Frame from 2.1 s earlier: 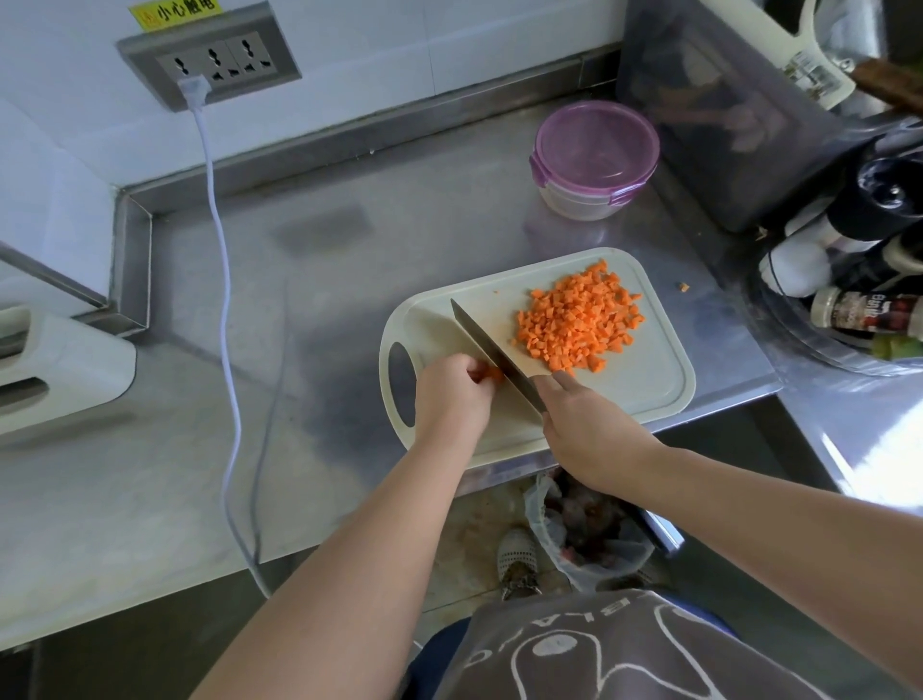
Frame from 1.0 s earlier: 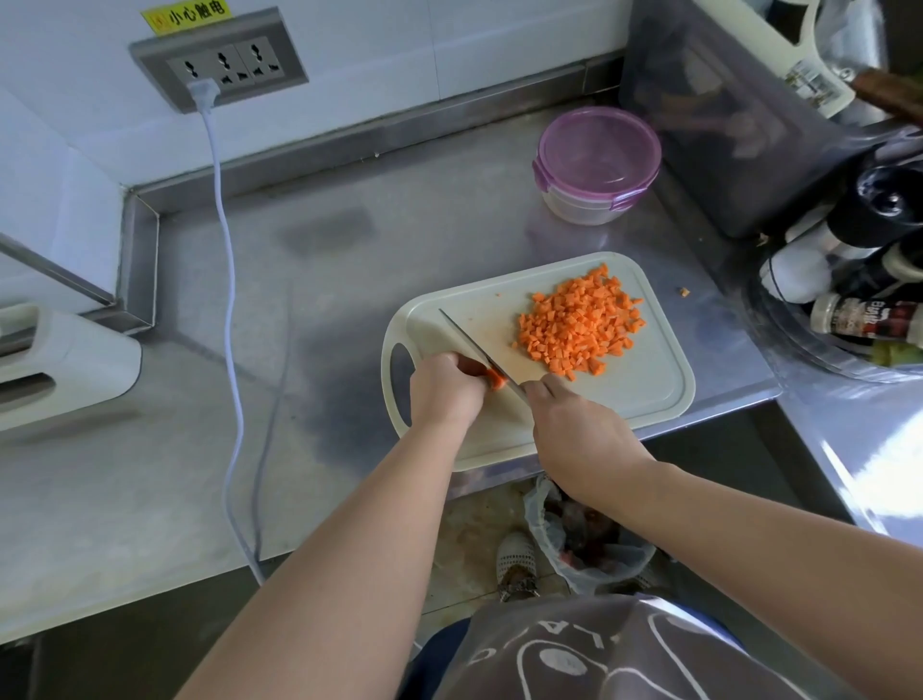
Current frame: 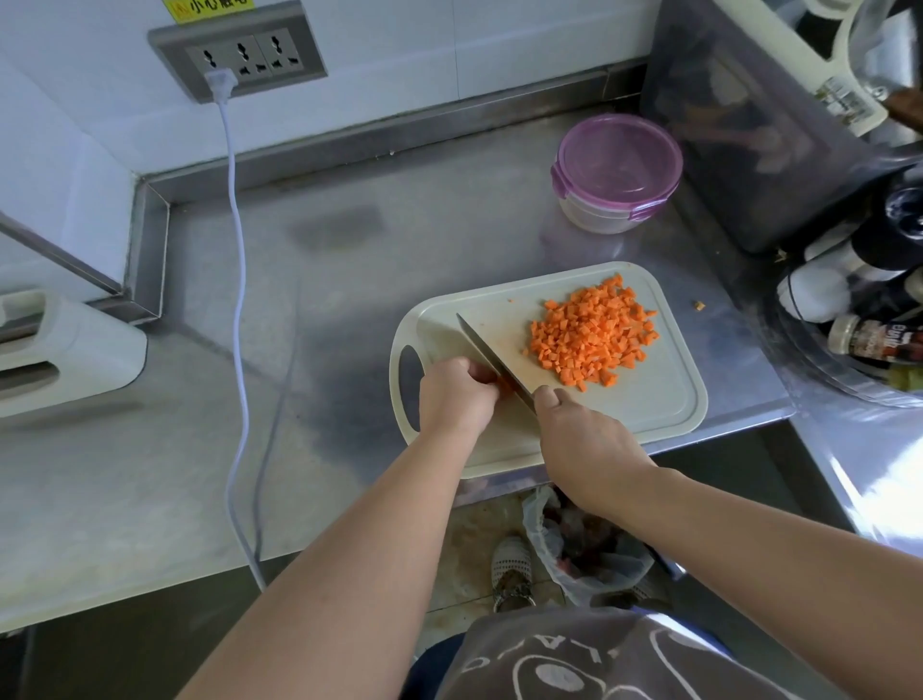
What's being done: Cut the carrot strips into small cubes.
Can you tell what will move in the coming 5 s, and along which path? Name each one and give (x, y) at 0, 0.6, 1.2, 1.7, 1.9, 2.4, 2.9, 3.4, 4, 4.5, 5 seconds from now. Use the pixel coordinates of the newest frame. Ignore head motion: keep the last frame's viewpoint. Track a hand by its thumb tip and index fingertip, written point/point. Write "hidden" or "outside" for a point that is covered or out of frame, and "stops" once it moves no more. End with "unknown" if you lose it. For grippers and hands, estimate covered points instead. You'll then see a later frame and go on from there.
kitchen knife with black handle: (513, 380) (511, 383) (508, 382) (510, 381) (507, 385) (500, 383) (511, 390) (526, 444) (536, 455) (598, 403) (616, 370)
small bunch of carrot strips: (500, 384) (500, 385) (495, 382) (497, 387) (496, 387) (501, 385) (505, 383) (507, 420) (495, 416) (496, 410) (495, 407)
left hand: (498, 380)/(499, 375) (499, 376)/(494, 375) (492, 380)/(496, 379) (493, 379)/(493, 379) (492, 379)/(492, 381) (490, 382)/(491, 384) (383, 332)/(387, 321) (523, 426)/(522, 411) (509, 425)/(513, 410) (490, 399)/(496, 373) (504, 421)/(503, 394)
right hand: (572, 437)/(538, 406) (562, 441)/(536, 409) (563, 440)/(532, 403) (562, 444)/(525, 418) (560, 446)/(528, 414) (557, 447)/(525, 401) (585, 440)/(541, 388) (627, 474)/(561, 430) (639, 469)/(576, 441) (674, 428)/(641, 398) (669, 405)/(640, 376)

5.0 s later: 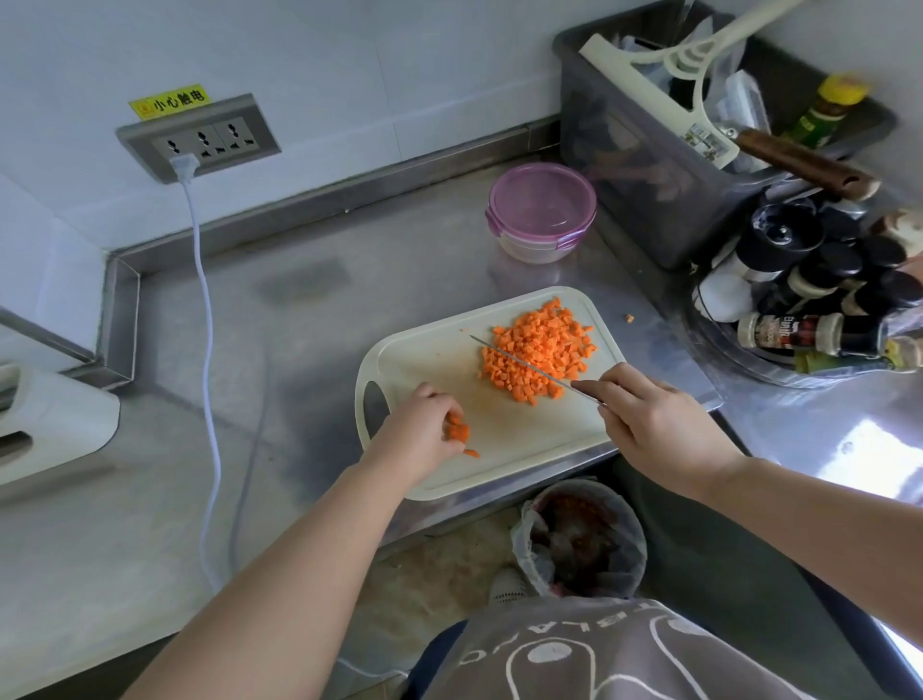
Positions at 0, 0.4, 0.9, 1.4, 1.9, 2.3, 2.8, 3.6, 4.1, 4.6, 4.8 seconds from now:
kitchen knife with black handle: (555, 381) (541, 381) (539, 383) (521, 417) (501, 428) (502, 414) (505, 393) (511, 391) (509, 398) (501, 410) (499, 408)
small bunch of carrot strips: (457, 430) (463, 425) (466, 428) (465, 428) (465, 426) (471, 411) (478, 402) stops
left hand: (464, 441)/(462, 416) (477, 431)/(460, 404) (477, 434)/(467, 409) (468, 433)/(452, 398) (477, 427)/(457, 404) (480, 410)/(469, 400) (481, 406)/(466, 387) (480, 412)/(483, 417) (488, 397)/(484, 417) (470, 401)/(463, 390) (478, 402)/(470, 398)
right hand: (605, 407)/(576, 384) (588, 410)/(559, 388) (583, 413)/(557, 392) (550, 435)/(539, 431) (524, 450)/(512, 436) (526, 432)/(514, 422) (535, 420)/(525, 413) (545, 419)/(536, 418) (541, 421)/(528, 413) (536, 441)/(520, 425) (548, 454)/(525, 432)

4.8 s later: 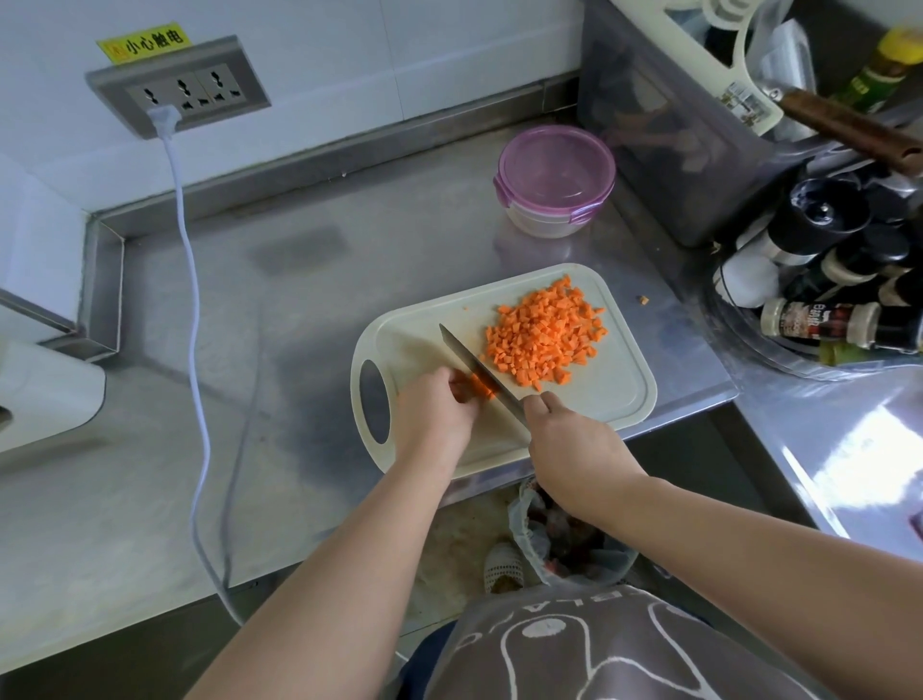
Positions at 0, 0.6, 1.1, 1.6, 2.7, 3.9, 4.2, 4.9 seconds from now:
kitchen knife with black handle: (502, 393) (506, 387) (540, 350) (544, 363) (515, 367) (474, 398) (474, 395) (537, 388)
small carrot chunk: (402, 399) (402, 399) (402, 399) (402, 399) (455, 389) (451, 397) (459, 396) (462, 392)
left hand: (480, 386)/(472, 380) (483, 384)/(472, 378) (425, 325)/(430, 308) (434, 304)/(479, 303) (466, 390)/(459, 384) (449, 388)/(448, 391) (450, 387)/(453, 390) (385, 342)/(409, 330)
right hand: (552, 442)/(528, 419) (556, 436)/(530, 407) (613, 398)/(576, 363) (644, 413)/(586, 368) (554, 393)/(542, 395) (540, 450)/(506, 419) (533, 439)/(497, 403) (600, 443)/(564, 404)

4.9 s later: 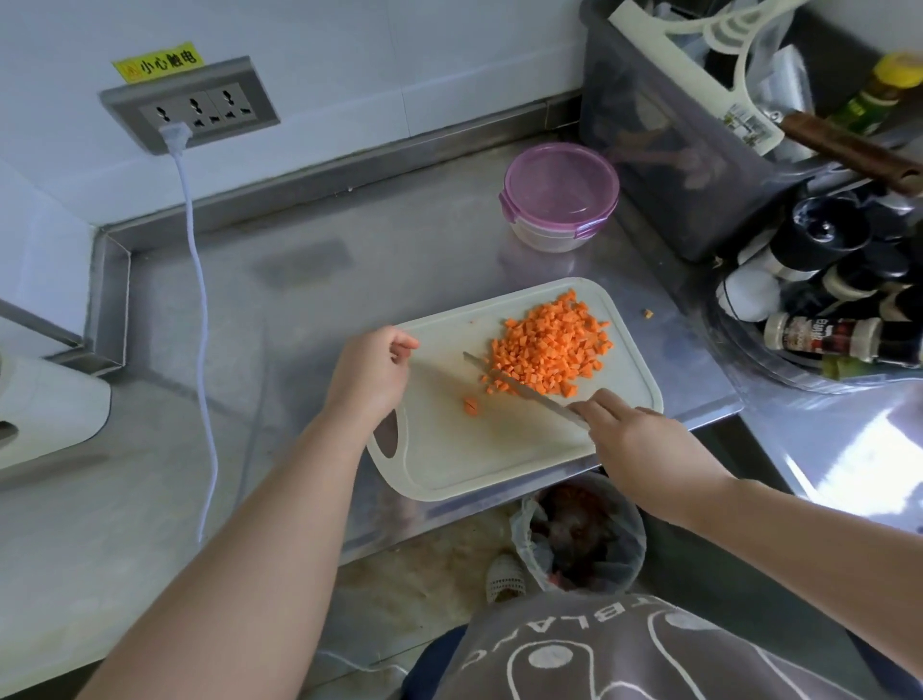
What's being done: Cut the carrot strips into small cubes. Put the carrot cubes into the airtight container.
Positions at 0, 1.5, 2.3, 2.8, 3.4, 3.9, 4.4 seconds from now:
kitchen knife with black handle: (545, 401) (498, 403) (485, 401) (490, 385) (552, 398) (690, 288) (675, 277)
left hand: (394, 356)/(417, 343) (467, 397)/(468, 402) (461, 397)/(462, 401) (471, 392)/(475, 398) (496, 364)/(527, 372) (493, 328)/(524, 323) (456, 363)/(473, 348)
right hand: (608, 456)/(572, 418) (547, 451)/(514, 429) (533, 452)/(506, 430) (547, 434)/(513, 398) (651, 442)/(585, 398) (703, 364)/(698, 305) (680, 339)/(688, 293)

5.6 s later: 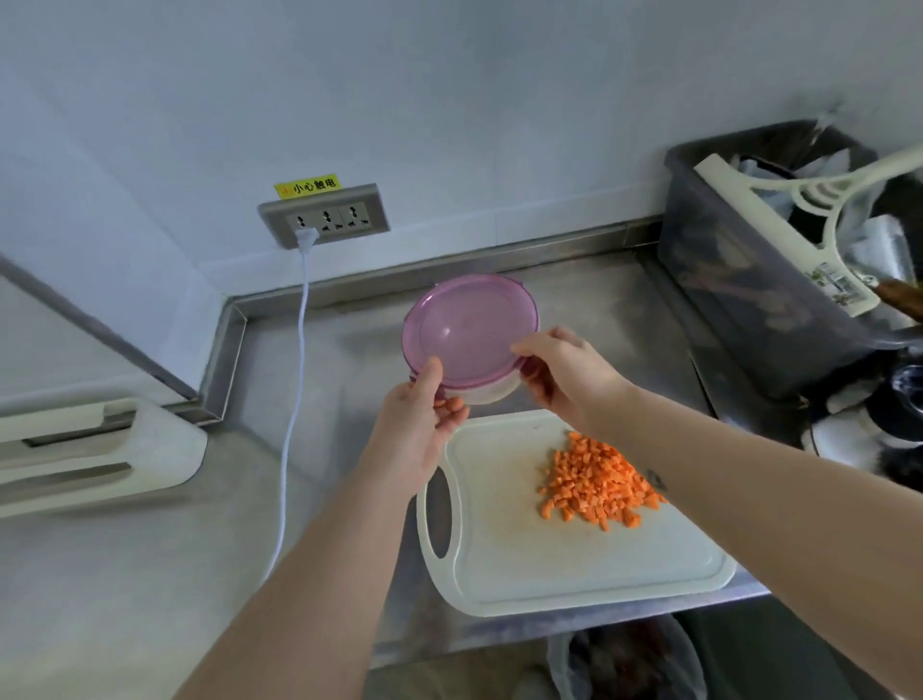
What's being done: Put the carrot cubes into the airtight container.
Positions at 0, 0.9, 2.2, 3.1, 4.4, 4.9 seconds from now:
pale cutting board: (570, 509) (570, 509) (570, 509) (570, 509) (584, 516) (591, 531)
purple container lid: (470, 331) (440, 465) (380, 509) (514, 365) stops
clear round plastic container: (473, 364) (433, 486) (357, 525) (358, 473) (386, 547) (386, 547)
pile of diced carrot: (597, 482) (597, 482) (597, 482) (597, 482) (617, 470) (620, 483)
left hand: (438, 362)/(444, 384) (366, 439)/(381, 457) (318, 428)/(330, 434) (320, 509)/(314, 468) (520, 653)/(520, 677) (524, 672)/(530, 638)
right hand: (511, 351)/(527, 352) (477, 469)/(491, 463) (396, 468)/(411, 459) (469, 493)/(450, 466) (701, 533)/(710, 491) (727, 560)/(730, 533)

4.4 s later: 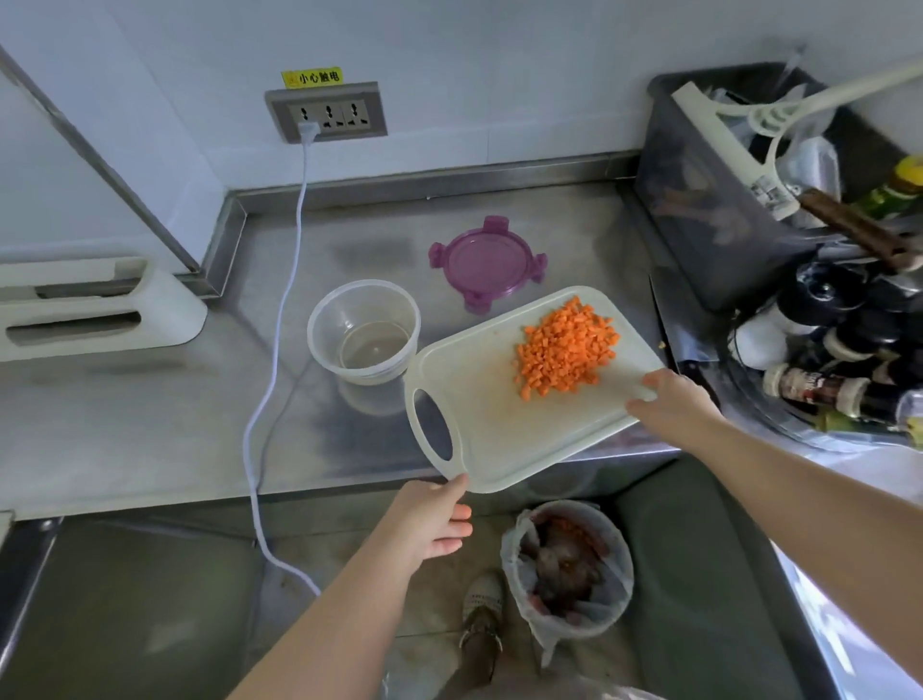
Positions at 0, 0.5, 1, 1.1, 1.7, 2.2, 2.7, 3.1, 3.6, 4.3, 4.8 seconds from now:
pale cutting board: (535, 387) (541, 399) (576, 383) (584, 357) (431, 229) (330, 209) (403, 229) (462, 248) (453, 227) (440, 236) (428, 231)
clear round plastic container: (365, 332) (365, 332) (365, 332) (365, 332) (365, 332) (377, 332) (484, 354) (486, 365) stops
pile of diced carrot: (567, 348) (568, 357) (605, 333) (616, 305) (481, 183) (380, 176) (454, 210) (510, 240) (489, 237) (482, 251) (474, 258)
left hand: (468, 475)/(467, 495) (469, 486)/(478, 469) (496, 493)/(507, 469) (493, 462)/(500, 441) (441, 296)/(433, 280) (326, 274)/(326, 265) (372, 287)/(375, 272) (391, 285)/(403, 271) (382, 256)/(396, 256) (403, 312)/(411, 297) (400, 312)/(407, 295)
right hand: (630, 404)/(645, 378) (646, 421)/(655, 408) (682, 414)/(689, 409) (684, 401)/(686, 382) (529, 290)/(530, 260) (435, 365)/(397, 336) (569, 361)/(539, 342) (615, 242)/(600, 244) (573, 273)/(558, 260) (599, 228)/(594, 211) (552, 264)/(523, 253)

